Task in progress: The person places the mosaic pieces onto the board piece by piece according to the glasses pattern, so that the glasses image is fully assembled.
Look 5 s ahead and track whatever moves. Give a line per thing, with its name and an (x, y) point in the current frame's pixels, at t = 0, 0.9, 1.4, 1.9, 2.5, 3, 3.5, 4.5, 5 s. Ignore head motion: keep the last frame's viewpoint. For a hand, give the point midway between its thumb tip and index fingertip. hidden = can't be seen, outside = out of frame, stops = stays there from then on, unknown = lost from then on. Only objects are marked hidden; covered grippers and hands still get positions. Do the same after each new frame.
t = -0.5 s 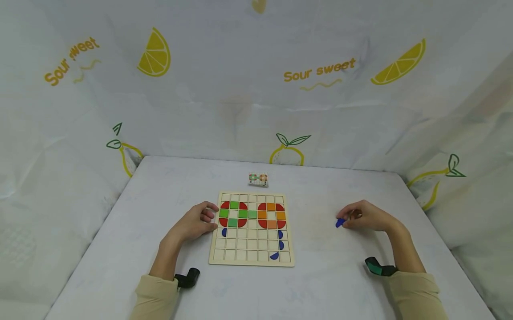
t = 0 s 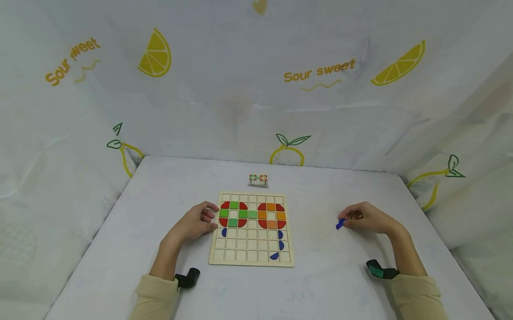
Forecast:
blue semicircle mosaic piece: (341, 221) (299, 218) (257, 229) (225, 239) (223, 244) stops
right hand: (349, 222) (305, 220) (262, 231) (230, 241) (226, 244) (231, 240) (264, 232) (335, 228) (345, 228)

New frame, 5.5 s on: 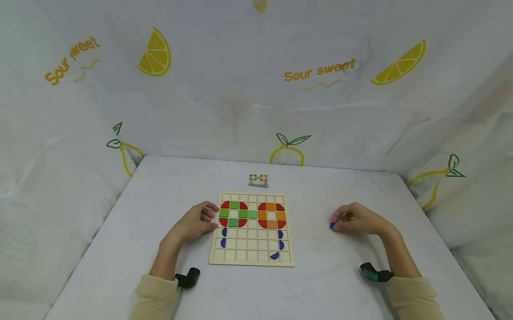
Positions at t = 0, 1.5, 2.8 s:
blue semicircle mosaic piece: (333, 226) (242, 244) hidden
right hand: (340, 227) (247, 246) unknown

